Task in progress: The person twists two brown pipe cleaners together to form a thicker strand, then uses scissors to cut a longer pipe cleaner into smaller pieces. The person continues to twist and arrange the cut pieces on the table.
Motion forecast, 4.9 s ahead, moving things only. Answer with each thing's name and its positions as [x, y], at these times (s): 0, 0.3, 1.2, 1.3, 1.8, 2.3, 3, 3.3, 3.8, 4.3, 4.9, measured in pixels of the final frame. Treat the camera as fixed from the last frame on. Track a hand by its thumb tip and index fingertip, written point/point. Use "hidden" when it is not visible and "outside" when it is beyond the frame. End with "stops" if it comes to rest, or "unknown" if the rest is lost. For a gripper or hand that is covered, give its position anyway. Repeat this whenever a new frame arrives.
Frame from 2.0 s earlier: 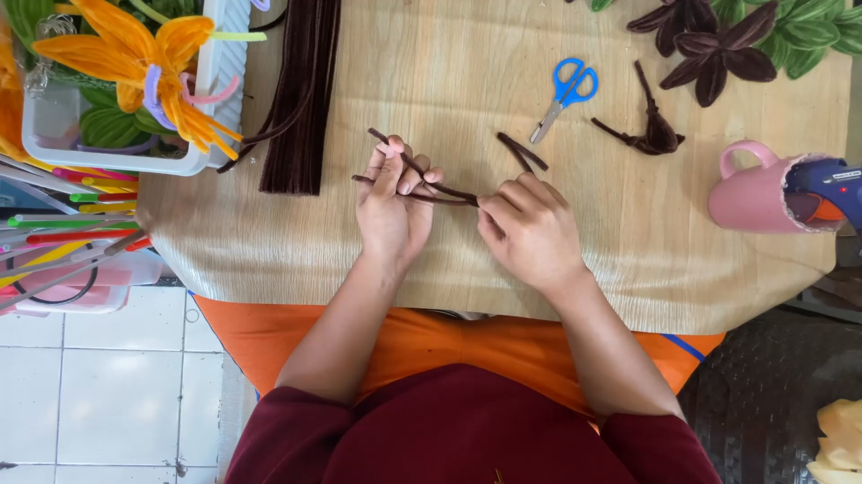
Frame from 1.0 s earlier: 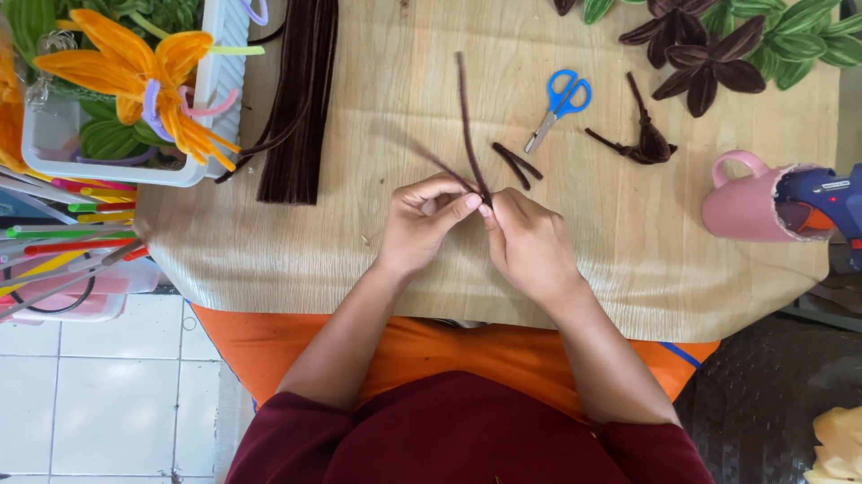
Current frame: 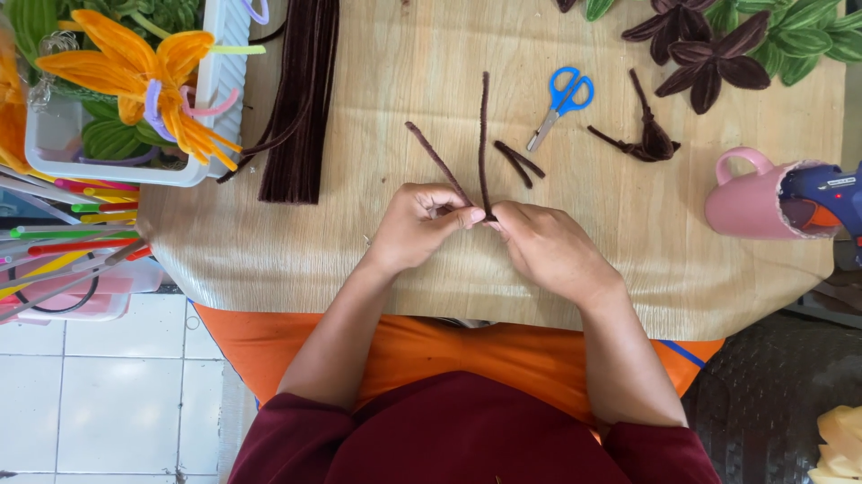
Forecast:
long folded brown pipe cleaner strand: [482, 204] [482, 205] [455, 227] [453, 224] [447, 208] [442, 210] [452, 198] [466, 186] [461, 205] [448, 175] [453, 175]
short brown pipe cleaner pieces: [519, 161] [519, 161] [519, 161] [519, 161] [519, 161] [519, 161] [519, 161] [519, 161] [519, 161] [519, 161] [541, 167]
left hand: [482, 213]/[482, 218] [485, 214]/[483, 219] [443, 175]/[467, 174] [428, 168]/[451, 164] [390, 155]/[412, 147] [395, 148]/[395, 134] [418, 150]/[417, 137] [489, 215]/[485, 207] [493, 235]/[501, 229] [479, 195]/[481, 190] [476, 189]/[477, 188]
right hand: [503, 224]/[500, 231] [504, 225]/[502, 232] [469, 248]/[486, 271] [470, 247]/[489, 271] [462, 235]/[474, 264] [461, 235]/[467, 264] [472, 234]/[481, 250] [495, 220]/[500, 234] [506, 241]/[518, 273] [522, 193]/[494, 180] [551, 170]/[546, 167]

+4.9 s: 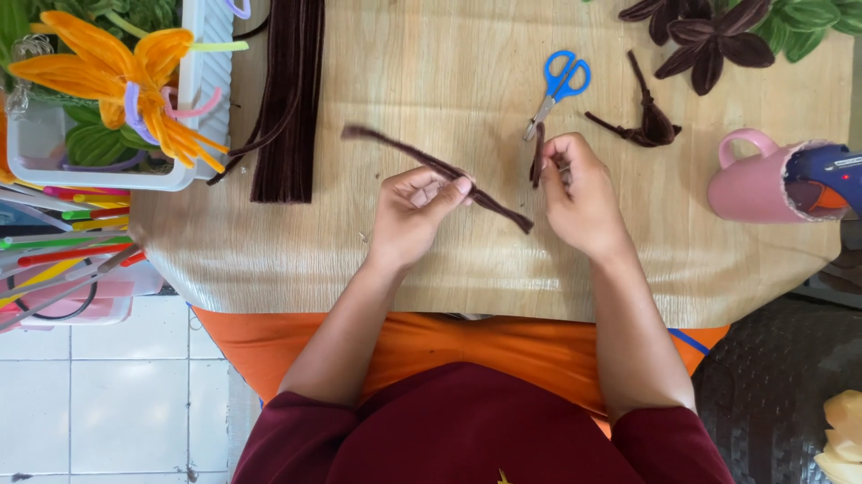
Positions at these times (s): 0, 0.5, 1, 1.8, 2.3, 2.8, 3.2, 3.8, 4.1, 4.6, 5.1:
long folded brown pipe cleaner strand: [446, 169] [455, 171] [469, 180] [464, 176] [468, 180] [470, 184] [454, 180] [461, 190] [462, 188] [460, 176] [460, 190]
short brown pipe cleaner pieces: [537, 157] [518, 169] [492, 195] [489, 207] [503, 206] [489, 207] [489, 207] hidden hidden hidden hidden
left hand: [470, 183]/[471, 182] [479, 187]/[482, 189] [483, 189]/[484, 190] [482, 182]/[483, 183] [485, 187]/[492, 179] [487, 189]/[494, 182] [470, 185]/[477, 177] [488, 199]/[493, 189] [481, 195]/[486, 185] [475, 182]/[474, 170] [492, 204]/[496, 205]
right hand: [547, 160]/[543, 157] [525, 184]/[520, 173] [493, 199]/[496, 194] [512, 201]/[503, 209] [510, 207]/[498, 188] [495, 200]/[492, 195] [509, 189]/[497, 181] [504, 208]/[493, 221] [494, 220]/[484, 216] [490, 205]/[491, 219] [493, 217]/[499, 253]

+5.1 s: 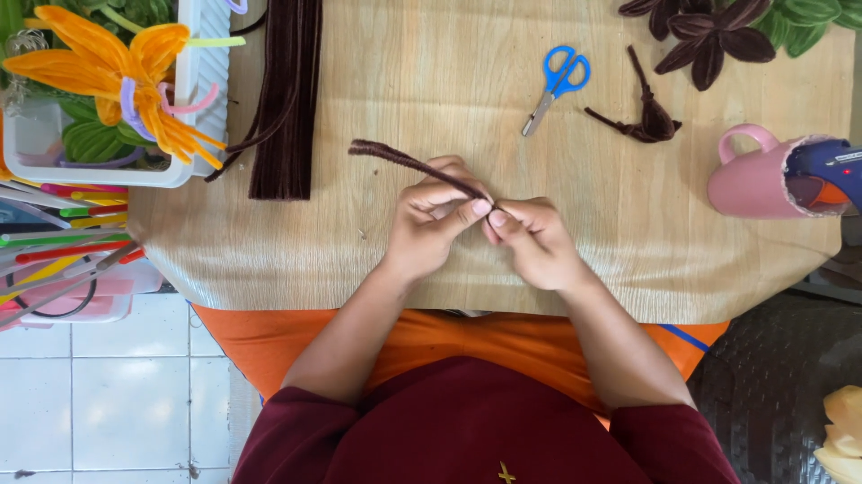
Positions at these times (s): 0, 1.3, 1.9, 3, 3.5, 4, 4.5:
long folded brown pipe cleaner strand: [459, 186] [461, 191] [471, 184] [492, 180] [504, 188] stops
left hand: [491, 199]/[495, 201] [449, 164]/[461, 174] [414, 155]/[412, 165] [489, 216]/[495, 188] [493, 188]/[491, 190] [493, 197]/[493, 188] [492, 198]/[495, 187]
right hand: [492, 213]/[498, 249] [478, 211]/[479, 235] [505, 200]/[514, 219] [517, 208]/[510, 190] [521, 226]/[506, 216] [522, 205]/[524, 196] [521, 189]/[525, 185]

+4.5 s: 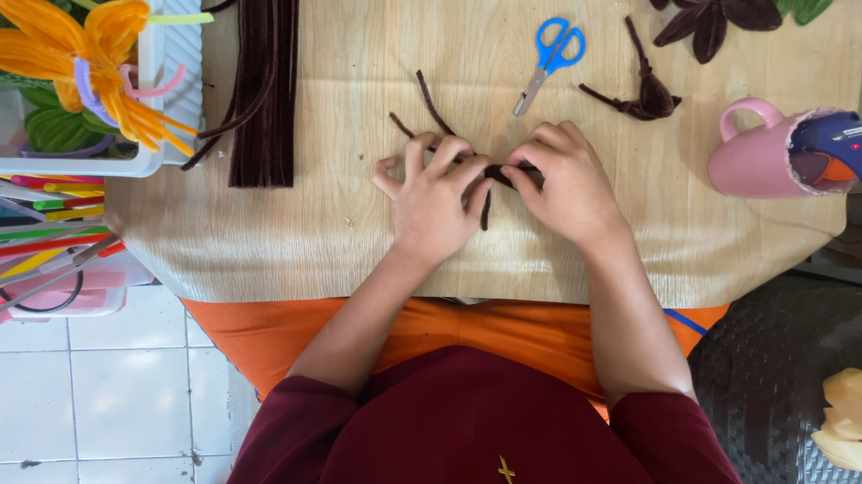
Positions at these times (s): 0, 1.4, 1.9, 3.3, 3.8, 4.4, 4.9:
right hand: [513, 171]/[517, 167] [540, 182]/[529, 176] [545, 176]/[539, 170] [540, 198]/[531, 193] [513, 199]/[513, 171] [510, 222]/[523, 169] [500, 228]/[521, 163]

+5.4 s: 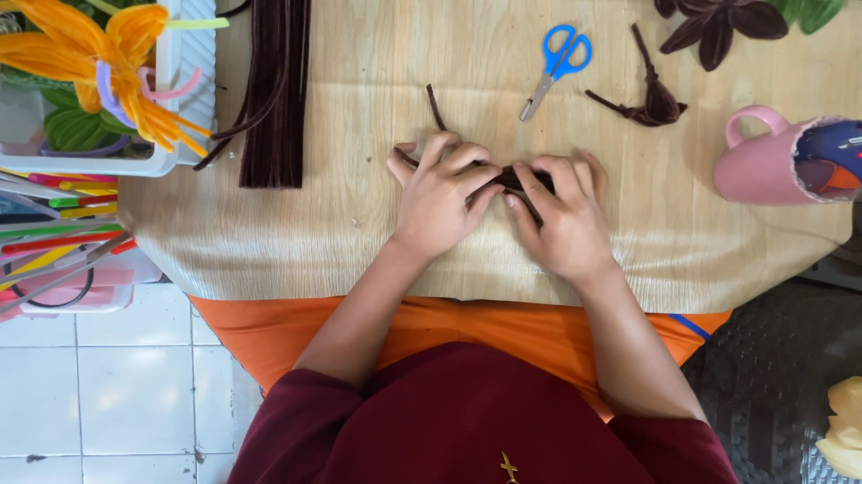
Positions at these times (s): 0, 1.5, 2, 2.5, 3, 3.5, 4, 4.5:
long folded brown pipe cleaner strand: [509, 177] [505, 190] [509, 189] [505, 186] [494, 192] [495, 196] [502, 198] [506, 175]
left hand: [493, 185]/[494, 180] [483, 175]/[495, 185] [494, 175]/[493, 186] [486, 177]/[488, 185] [450, 189]/[463, 195] [478, 195]/[486, 202] [498, 213]/[490, 205] [473, 181]/[489, 175]
right hand: [508, 200]/[516, 167] [539, 190]/[544, 190] [484, 211]/[509, 171] [526, 211]/[519, 172] [519, 208]/[499, 178] [521, 206]/[494, 186] [515, 209]/[490, 173] [530, 198]/[523, 173]

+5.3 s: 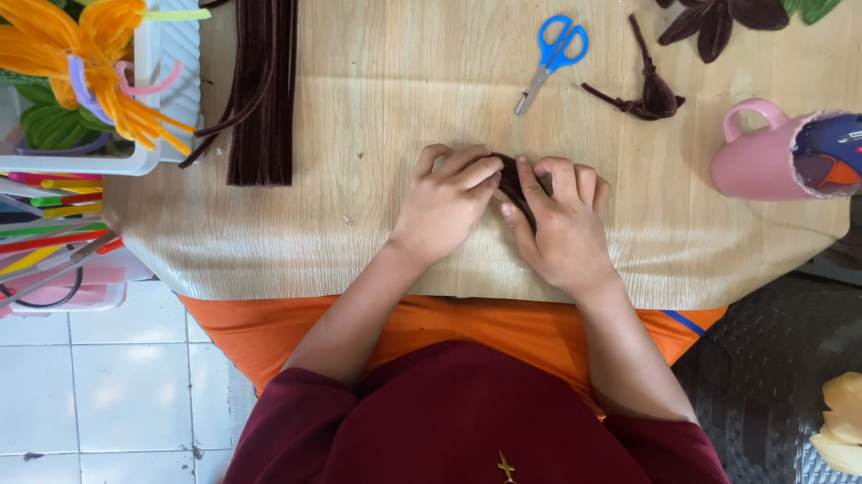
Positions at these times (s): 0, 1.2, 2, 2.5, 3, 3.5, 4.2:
long folded brown pipe cleaner strand: [509, 177] [529, 195] [527, 192] [508, 179] [501, 184] [495, 181] [488, 186]
left hand: [493, 177]/[496, 181] [520, 225]/[524, 164] [522, 226]/[526, 166] [479, 190]/[498, 160] [481, 195]/[483, 186] [478, 192]/[477, 192] [476, 189]/[475, 187]
right hand: [508, 205]/[520, 164] [543, 192]/[536, 186] [544, 200]/[547, 194] [530, 195]/[526, 183] [529, 193]/[521, 185] [495, 189]/[491, 174] [501, 193]/[490, 183]

